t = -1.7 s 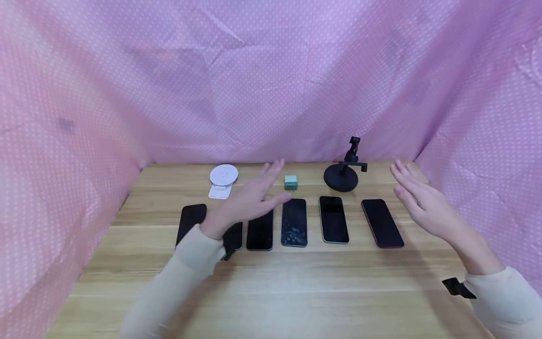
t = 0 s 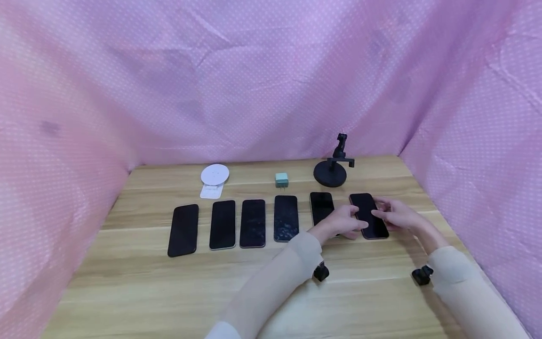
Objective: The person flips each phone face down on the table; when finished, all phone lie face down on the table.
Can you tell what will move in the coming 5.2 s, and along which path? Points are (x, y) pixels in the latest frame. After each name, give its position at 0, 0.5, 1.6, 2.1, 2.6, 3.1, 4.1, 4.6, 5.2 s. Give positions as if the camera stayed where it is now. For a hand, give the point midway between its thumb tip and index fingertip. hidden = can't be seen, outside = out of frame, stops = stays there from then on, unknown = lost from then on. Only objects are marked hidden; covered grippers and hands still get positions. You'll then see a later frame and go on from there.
left hand: (365, 218) (367, 219) (368, 218) (369, 212) (366, 206) (366, 205) (357, 212) (360, 215) (361, 215)

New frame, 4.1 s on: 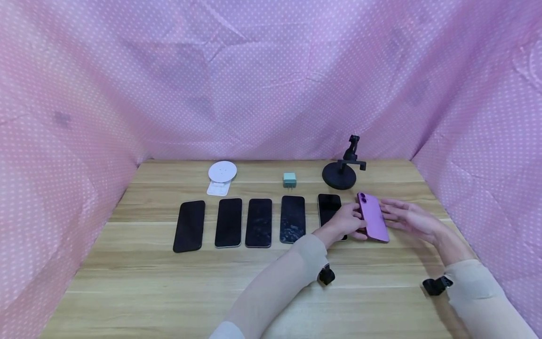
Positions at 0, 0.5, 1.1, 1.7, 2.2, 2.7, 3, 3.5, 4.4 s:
left hand: (366, 216) (369, 219) (370, 220) (354, 206) (324, 210) (327, 211) (328, 212) (330, 214) (334, 212)
right hand: (386, 205) (388, 203) (388, 204) (377, 199) (344, 205) stops

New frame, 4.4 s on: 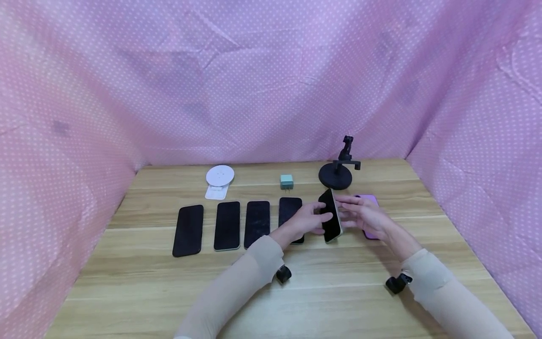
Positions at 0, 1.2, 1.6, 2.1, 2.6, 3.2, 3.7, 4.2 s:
left hand: (330, 211) (325, 211) (322, 214) (322, 216) (325, 217) (314, 212) (282, 214) (285, 218)
right hand: (338, 202) (337, 209) (341, 208) (342, 208) (344, 208) (338, 202) (312, 206) (303, 206)

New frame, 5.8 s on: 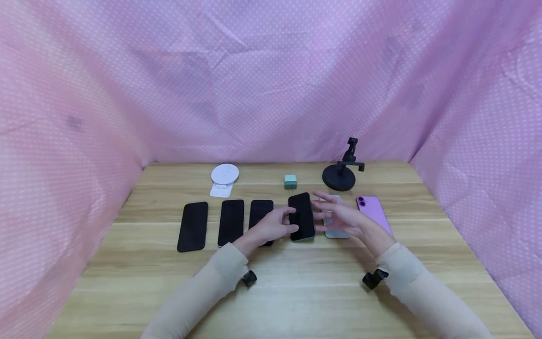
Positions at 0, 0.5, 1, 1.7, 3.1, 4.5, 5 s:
left hand: (296, 220) (300, 215) (299, 210) (293, 208) (289, 215) (264, 212) (255, 213)
right hand: (314, 198) (311, 199) (303, 207) (297, 210) (309, 210) (294, 204) (273, 208)

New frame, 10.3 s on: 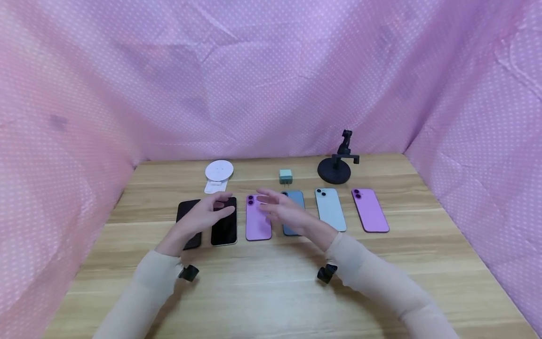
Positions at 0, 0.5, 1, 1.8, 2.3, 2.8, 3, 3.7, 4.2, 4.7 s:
left hand: (230, 202) (219, 209) (219, 214) (218, 213) (219, 213) (222, 209) (220, 206) (211, 207) (210, 209) (211, 215)
right hand: (255, 199) (238, 207) (228, 212) (232, 207) (239, 203) (232, 202) (226, 209) (223, 216) (228, 212) (230, 210)

